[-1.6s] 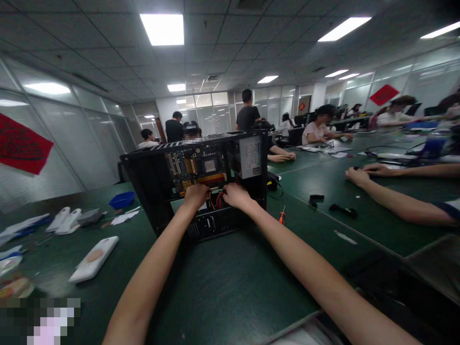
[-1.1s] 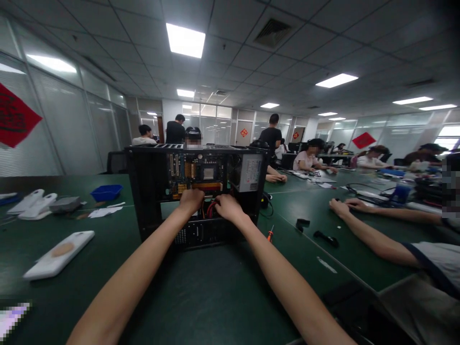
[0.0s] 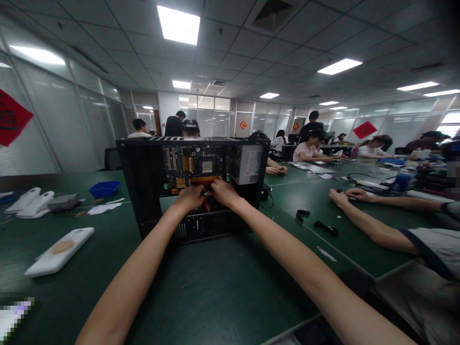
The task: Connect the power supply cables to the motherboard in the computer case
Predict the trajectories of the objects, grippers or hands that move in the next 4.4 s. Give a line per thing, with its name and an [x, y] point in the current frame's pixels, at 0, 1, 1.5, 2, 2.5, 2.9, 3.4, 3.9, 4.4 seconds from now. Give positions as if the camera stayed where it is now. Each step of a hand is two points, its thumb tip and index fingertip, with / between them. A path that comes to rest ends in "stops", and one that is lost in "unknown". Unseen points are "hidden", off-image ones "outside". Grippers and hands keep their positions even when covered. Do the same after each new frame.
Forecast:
right hand: [214, 191]/[212, 191] [211, 194]/[209, 190] [210, 193]/[210, 190] [210, 192]/[209, 190] [216, 192]/[212, 192] [217, 193]/[213, 193] [217, 193]/[213, 192] [214, 192]/[212, 191] [218, 203]/[220, 203]

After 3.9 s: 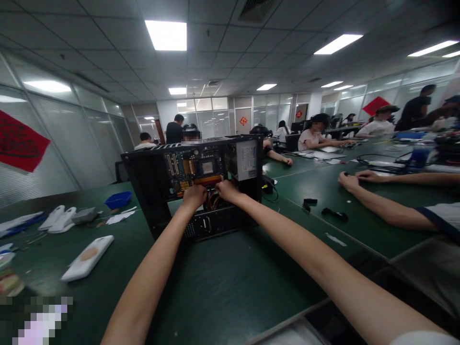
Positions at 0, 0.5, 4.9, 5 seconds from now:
black open computer case: [198, 188] [199, 186] [188, 195] [188, 195]
right hand: [218, 191]/[216, 191] [222, 201]/[225, 201] [174, 279]/[181, 266] [193, 269]/[198, 256]

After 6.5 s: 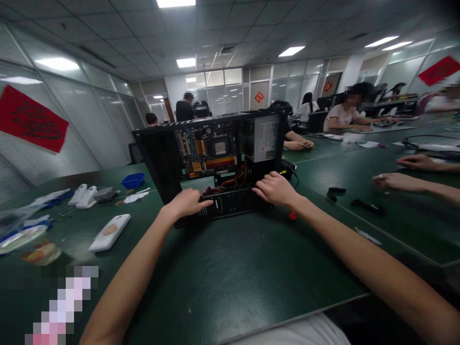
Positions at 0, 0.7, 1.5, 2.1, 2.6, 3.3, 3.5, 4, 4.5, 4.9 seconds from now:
multicolored power cable bundle with black connector: [224, 185] [222, 187] [224, 178] [229, 181] [229, 178] [224, 182] [221, 181] [223, 175] [222, 182] [228, 167]
left hand: [213, 203]/[199, 206] [217, 199]/[215, 200] [227, 195]/[228, 181] [231, 195]/[237, 161] [227, 191]/[230, 165] [223, 197]/[232, 168] [221, 197]/[231, 169] [224, 188]/[223, 165] [221, 193]/[226, 169] [223, 182]/[222, 152]
right hand: [254, 190]/[261, 189] [253, 192]/[261, 191] [225, 182]/[244, 188] [229, 178]/[238, 189] [224, 176]/[229, 189] [222, 193]/[228, 194] [224, 194]/[225, 195] [225, 186]/[217, 186] [226, 196]/[224, 194] [225, 183]/[222, 182]

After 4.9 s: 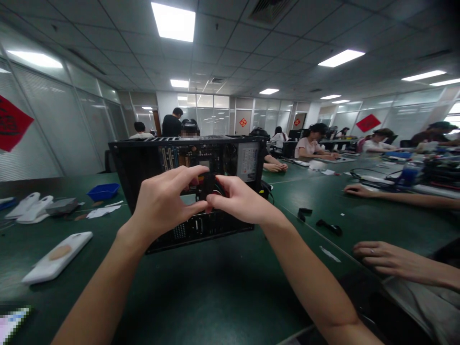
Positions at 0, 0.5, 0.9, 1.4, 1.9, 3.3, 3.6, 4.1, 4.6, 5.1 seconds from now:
multicolored power cable bundle with black connector: [212, 189] [219, 186] [221, 185] [217, 186] [218, 186] [209, 227] [217, 206] [218, 199] [212, 201] [212, 199]
left hand: [207, 200]/[207, 171] [205, 194]/[206, 168] [204, 192]/[203, 180] [205, 190]/[202, 183] [203, 189]/[201, 179] [203, 220]/[206, 223] [204, 239]/[208, 233] [210, 206]/[200, 208] [210, 210]/[217, 189] [210, 207]/[215, 187]
right hand: [208, 201]/[205, 200] [208, 187]/[208, 187] [211, 183]/[210, 185] [208, 185]/[208, 187] [208, 184]/[207, 186] [214, 234]/[222, 236] [214, 204]/[226, 211] [211, 199]/[217, 203] [208, 212]/[214, 211] [208, 208]/[213, 208]

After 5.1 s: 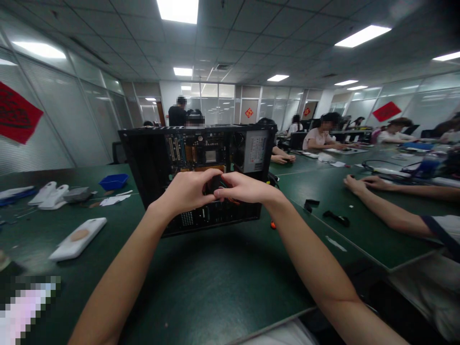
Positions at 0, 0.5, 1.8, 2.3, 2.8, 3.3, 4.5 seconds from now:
multicolored power cable bundle with black connector: [218, 187] [220, 190] [230, 184] [230, 185] [229, 184] [230, 185] [226, 184]
left hand: [216, 195]/[221, 175] [219, 202]/[223, 180] [229, 189]/[228, 193] [226, 190]/[226, 192] [222, 188]/[220, 193] [225, 184]/[223, 192] [224, 179]/[221, 189]
right hand: [214, 196]/[219, 196] [215, 196]/[211, 189] [221, 169]/[221, 157] [220, 170]/[220, 159] [219, 170]/[220, 161] stops

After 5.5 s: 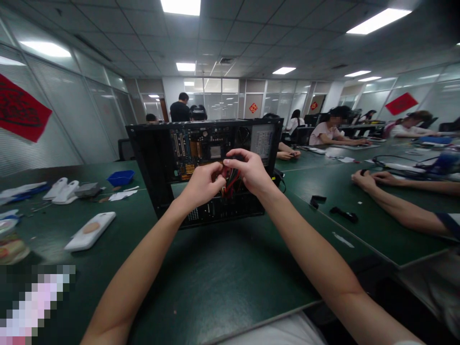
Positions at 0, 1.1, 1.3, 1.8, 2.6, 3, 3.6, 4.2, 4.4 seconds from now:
left hand: [223, 177]/[222, 181] [226, 172]/[226, 180] [227, 172]/[228, 180] [228, 185]/[228, 191] [236, 184]/[233, 187] [233, 182]/[230, 185] [227, 182]/[224, 186] [222, 175]/[224, 172] [219, 174]/[224, 174]
right hand: [224, 162]/[227, 156] [225, 161]/[228, 156] [225, 162]/[223, 157] [222, 172]/[220, 170] [225, 155]/[222, 166] [223, 154]/[221, 165] [219, 158]/[218, 166] [222, 170]/[221, 160] [223, 168]/[221, 159]

